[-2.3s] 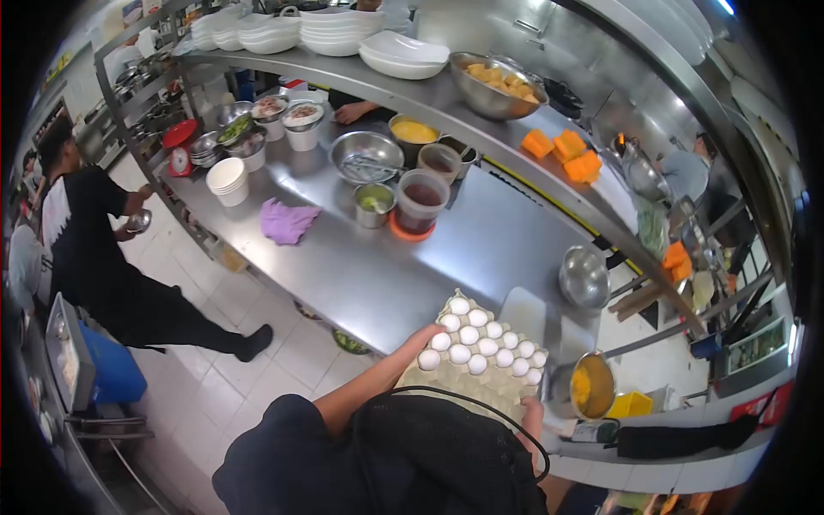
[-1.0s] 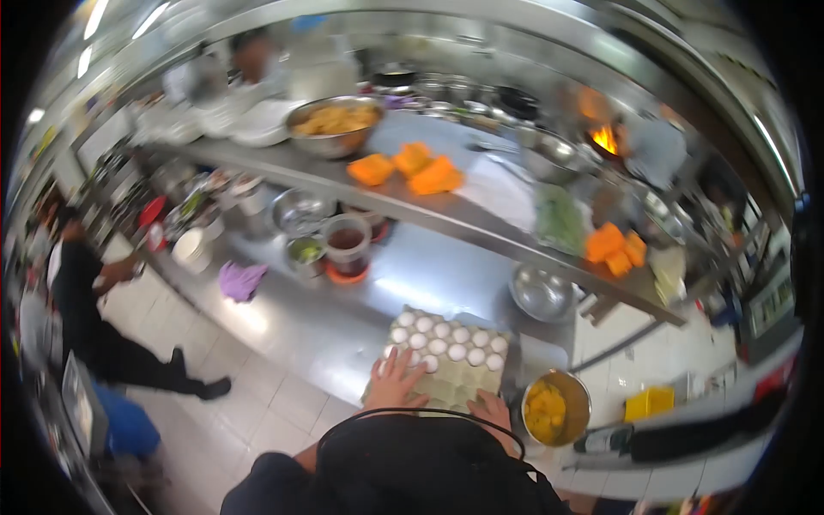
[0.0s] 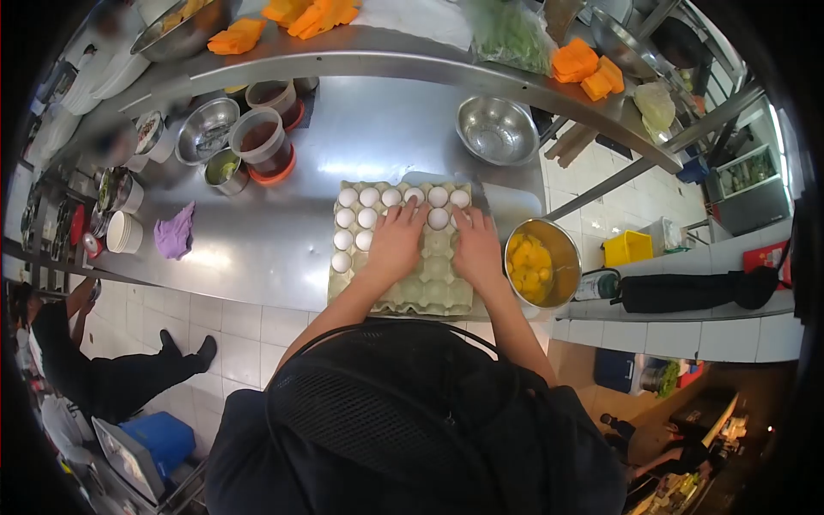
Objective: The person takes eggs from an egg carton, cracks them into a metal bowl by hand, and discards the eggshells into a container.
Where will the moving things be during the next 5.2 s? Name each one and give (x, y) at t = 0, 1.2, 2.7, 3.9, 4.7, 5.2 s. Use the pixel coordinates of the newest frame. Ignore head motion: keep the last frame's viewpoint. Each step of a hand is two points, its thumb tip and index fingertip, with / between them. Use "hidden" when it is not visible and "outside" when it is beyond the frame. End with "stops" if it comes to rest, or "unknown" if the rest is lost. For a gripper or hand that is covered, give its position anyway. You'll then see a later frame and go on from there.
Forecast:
white egg: hidden (548, 249) hidden hidden (532, 238) (548, 255)
white egg: (460, 219) (618, 246) (600, 266) (571, 261) hidden hidden
white egg: (460, 198) (460, 198) (460, 198) hidden (605, 253) (572, 253)
left hand: (416, 233)/(424, 209) (554, 260)/(552, 229) (624, 254)/(626, 223) (462, 190)/(454, 182) (532, 246)/(534, 216) (559, 263)/(559, 243)
right hand: (463, 235)/(459, 207) (611, 254)/(620, 230) (613, 253)/(605, 236) (569, 264)/(577, 247) (610, 260)/(619, 238) (594, 246)/(583, 238)

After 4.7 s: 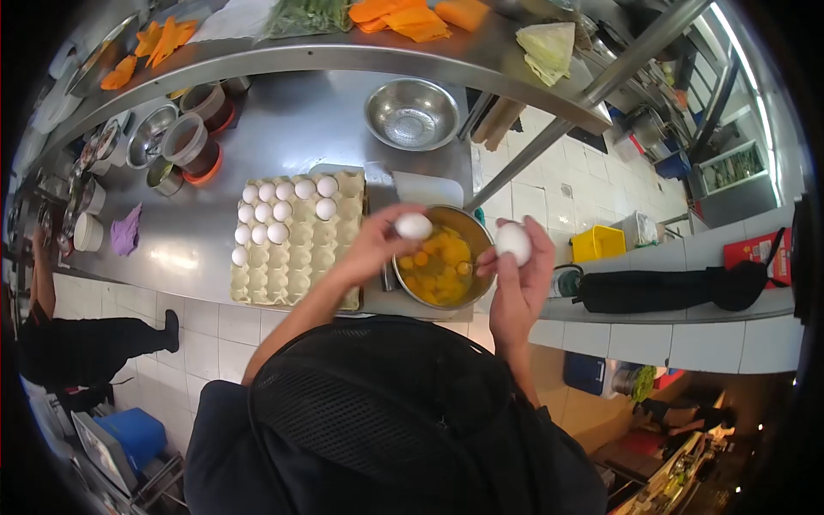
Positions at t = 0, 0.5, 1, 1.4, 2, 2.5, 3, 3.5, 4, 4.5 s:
white egg: (413, 227) (444, 246) (430, 244) (432, 241) hidden hidden (450, 252) (437, 246) stops
white egg: (512, 243) (491, 245) (455, 242) (457, 244) (507, 264) hidden hidden hidden hidden hidden
white egg: (327, 185) (327, 185) (327, 185) (327, 185) (331, 187) (346, 174) (530, 248) (479, 240) (458, 245) (527, 244)
white egg: (326, 209) (326, 209) (326, 209) (326, 209) (326, 209) (326, 209) (326, 209) (326, 209) (326, 209) (373, 216)
left hand: (410, 235)/(416, 201) (455, 255)/(459, 232) (453, 248)/(456, 230) (448, 246)/(462, 218) (326, 187)/(339, 167) (348, 182)/(355, 154) (456, 263)/(463, 233) (458, 256)/(461, 228) (453, 251)/(472, 224) (328, 218)/(341, 191)
right hand: (497, 250)/(515, 221) (502, 235)/(492, 227) (458, 249)/(462, 228) (471, 252)/(463, 228) (501, 260)/(517, 231) (501, 251)/(514, 226) (504, 248)/(525, 221) (493, 227)/(484, 225) (465, 234)/(464, 231) (516, 238)/(539, 225)

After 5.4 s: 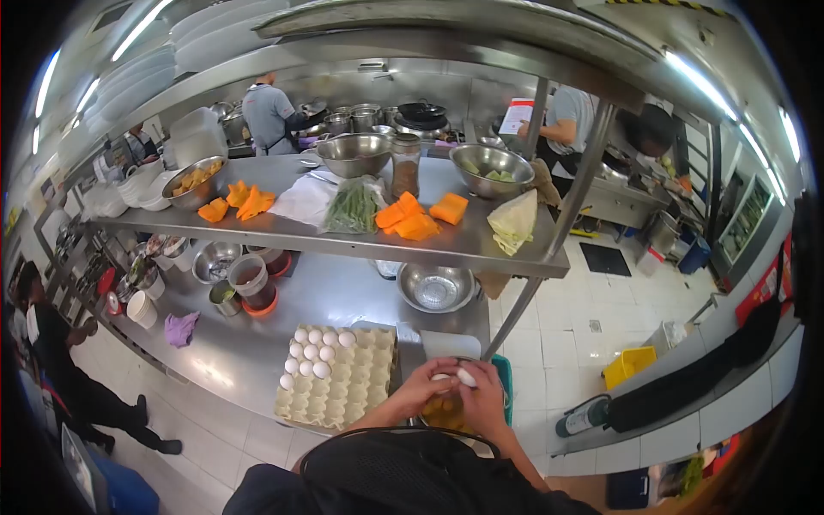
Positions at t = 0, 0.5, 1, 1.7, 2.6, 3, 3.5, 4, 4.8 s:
white egg: (440, 379) (470, 387) (447, 382) (458, 382) (454, 389) (453, 392) (451, 392) hidden hidden
white egg: (467, 376) (496, 373) (466, 385) (487, 382) hidden hidden hidden hidden hidden
white egg: (346, 339) (346, 339) (346, 339) (346, 339) (373, 341) (511, 377) (482, 386) (458, 385) (511, 381)
left hand: (455, 383)/(459, 364) (473, 398)/(480, 373) (465, 386)/(470, 374) (462, 383)/(473, 351) (373, 347)/(368, 319) (459, 400)/(466, 379) (467, 400)/(470, 379) (456, 388)/(459, 375) (428, 374)/(433, 340)
right hand: (461, 385)/(463, 363) (493, 373)/(499, 359) (471, 382)/(474, 376) (480, 386)/(487, 367) (452, 389)/(451, 365) (489, 381)/(500, 361) (483, 376)/(483, 374) (458, 390)/(462, 373) (507, 385)/(515, 366)

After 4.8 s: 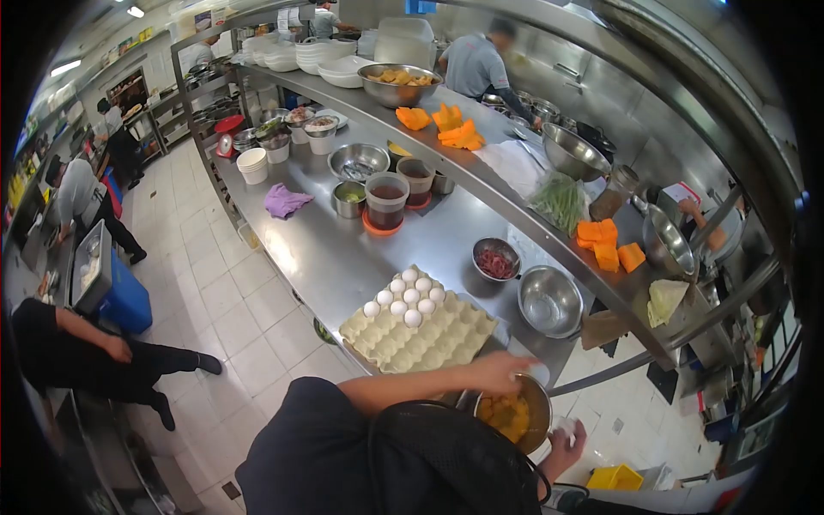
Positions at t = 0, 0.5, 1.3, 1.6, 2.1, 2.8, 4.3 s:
white egg: (426, 306) hidden hidden hidden hidden hidden (572, 423)
left hand: (512, 381)/(535, 355) (447, 316)/(447, 308) (430, 304)/(430, 300) (431, 297)/(431, 294) (430, 303)/(431, 300) (434, 306)/(437, 299) (520, 430)/(538, 407)
right hand: (559, 430)/(575, 418) (576, 405)/(596, 398) (538, 365)/(557, 349) (543, 384)/(561, 371) (529, 385)/(543, 372) (509, 365)/(516, 353) (559, 425)/(577, 409)

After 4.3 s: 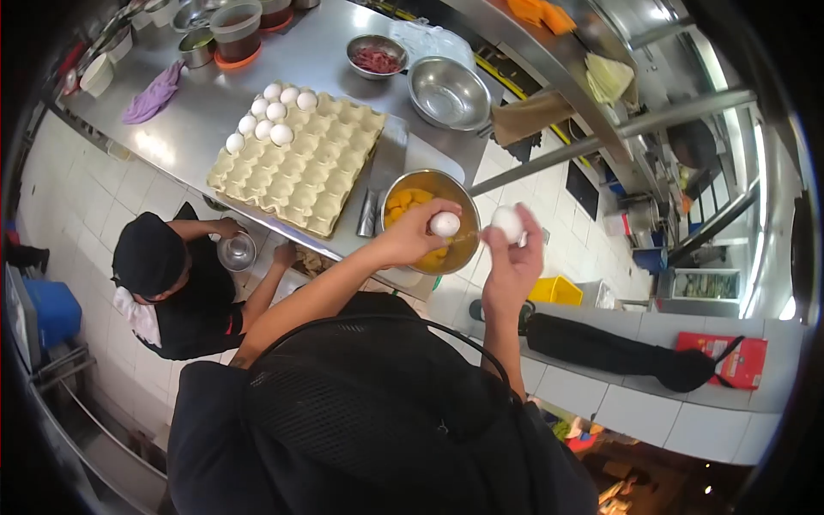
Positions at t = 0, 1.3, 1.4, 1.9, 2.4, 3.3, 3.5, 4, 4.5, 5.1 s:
white egg: (444, 224) (425, 208) (423, 206) hidden hidden (441, 213) (451, 213) (439, 212) (442, 197) hidden
white egg: (507, 225) (446, 203) (446, 202) (516, 209) hidden hidden hidden hidden hidden hidden
white egg: (306, 100) (306, 100) (306, 100) (306, 100) (368, 130) (466, 189) (456, 195) (422, 199) (455, 202) hidden
left hand: (445, 239)/(460, 207) (447, 211)/(447, 191) (442, 212)/(445, 191) (394, 138)/(402, 104) (303, 103)/(309, 99) (451, 222)/(451, 197) (458, 225)/(459, 201) (457, 217)/(463, 190) (443, 195)/(463, 160) (284, 129)/(277, 119)
right hand: (494, 226)/(512, 205) (450, 205)/(445, 185) (449, 207)/(446, 189) (501, 209)/(509, 190) (495, 237)/(517, 214) (497, 210)/(501, 187) (495, 216)/(503, 194) (467, 196)/(460, 194) (479, 204)/(473, 195) (500, 225)/(512, 209)

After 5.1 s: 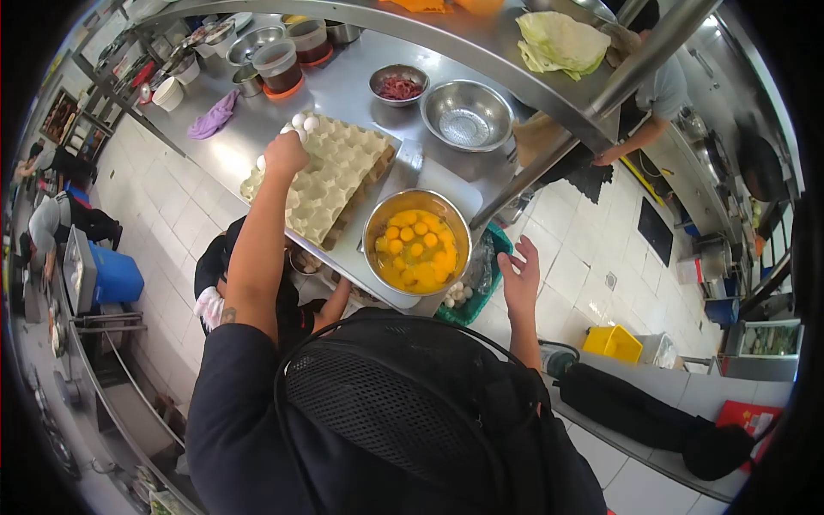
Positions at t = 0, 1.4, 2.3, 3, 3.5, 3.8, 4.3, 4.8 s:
white egg: hidden (441, 225) (506, 236) hidden hidden hidden hidden hidden
white egg: (312, 124) (312, 124) (312, 124) (389, 181) (446, 225) (488, 205) (462, 209) (442, 230)
left hand: (298, 152)/(294, 143) (436, 236)/(442, 211) (352, 137)/(349, 120) (313, 114)/(307, 109) (438, 225)/(440, 211) (432, 241)/(431, 212) (432, 237)/(431, 212) (431, 235)/(440, 216)
right hand: (501, 251)/(523, 235) (448, 217)/(447, 215) (486, 240)/(505, 217) (497, 267)/(524, 246) (433, 234)/(434, 203) (463, 229)/(478, 195) (468, 207)/(465, 197) (440, 240)/(444, 222)

